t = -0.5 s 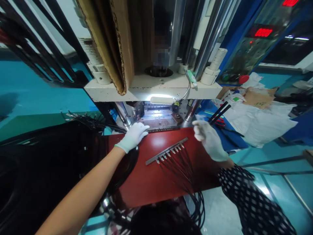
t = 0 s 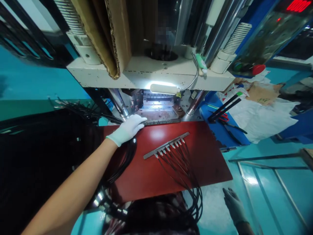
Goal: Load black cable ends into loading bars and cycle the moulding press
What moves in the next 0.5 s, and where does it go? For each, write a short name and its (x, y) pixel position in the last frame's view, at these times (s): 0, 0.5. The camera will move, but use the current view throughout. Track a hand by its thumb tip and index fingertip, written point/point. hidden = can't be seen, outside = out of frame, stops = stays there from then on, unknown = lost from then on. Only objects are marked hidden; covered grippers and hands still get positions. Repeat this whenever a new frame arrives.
left hand: (144, 124)/(147, 120) (158, 132)/(157, 131)

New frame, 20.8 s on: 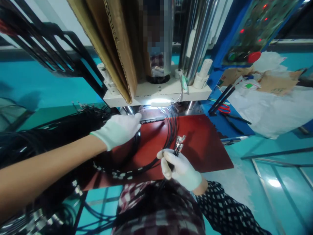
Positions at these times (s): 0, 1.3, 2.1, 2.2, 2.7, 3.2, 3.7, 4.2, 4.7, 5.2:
dark metal loading bar: (151, 121) (144, 137) (139, 133) (140, 133) (142, 136) (145, 132) (134, 135) (137, 138) (141, 138) (145, 137)
bunch of black cables with metal ends: (171, 163) (155, 161) (164, 157) (164, 157) (158, 160) (154, 158) (159, 157) (152, 159) stops
left hand: (139, 123)/(137, 121) (143, 142)/(142, 153) (136, 139)/(137, 151) (137, 140)/(139, 151) (138, 141)/(142, 152) (141, 143)/(140, 150) (130, 144)/(131, 154) (132, 145)/(135, 155) (136, 146)/(138, 154) (142, 149)/(139, 154)
right hand: (166, 152)/(158, 157) (142, 163)/(145, 170) (159, 150)/(160, 149) (162, 147)/(158, 148) (142, 157)/(142, 158) (140, 154)/(144, 160) (153, 158)/(154, 154) (147, 156)/(144, 158) (141, 156)/(145, 160) (142, 156)/(145, 160)

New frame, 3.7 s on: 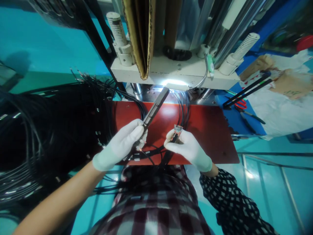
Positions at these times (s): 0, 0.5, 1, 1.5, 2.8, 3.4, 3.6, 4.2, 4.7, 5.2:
dark metal loading bar: (150, 117) (152, 121) (157, 122) (160, 122) (123, 111) (155, 128) (154, 129) (155, 129) (158, 128) (147, 124)
bunch of black cables with metal ends: (172, 145) (165, 146) (168, 144) (166, 145) (170, 152) (169, 148) (168, 149) (170, 148) (169, 149) (171, 147)
left hand: (144, 126)/(143, 138) (146, 128)/(146, 139) (150, 130)/(150, 138) (155, 134)/(150, 138) (113, 118)/(119, 134) (147, 136)/(145, 145) (148, 136)/(145, 144) (150, 135)/(149, 142) (154, 138)/(149, 143) (142, 132)/(143, 139)
right hand: (165, 145)/(167, 140) (161, 142)/(155, 143) (153, 141)/(158, 145) (153, 140)/(157, 145) (166, 147)/(161, 143) (153, 139)/(154, 141) (152, 140)/(154, 145) (153, 140)/(157, 147) (155, 138)/(154, 140) (163, 129)/(157, 137)

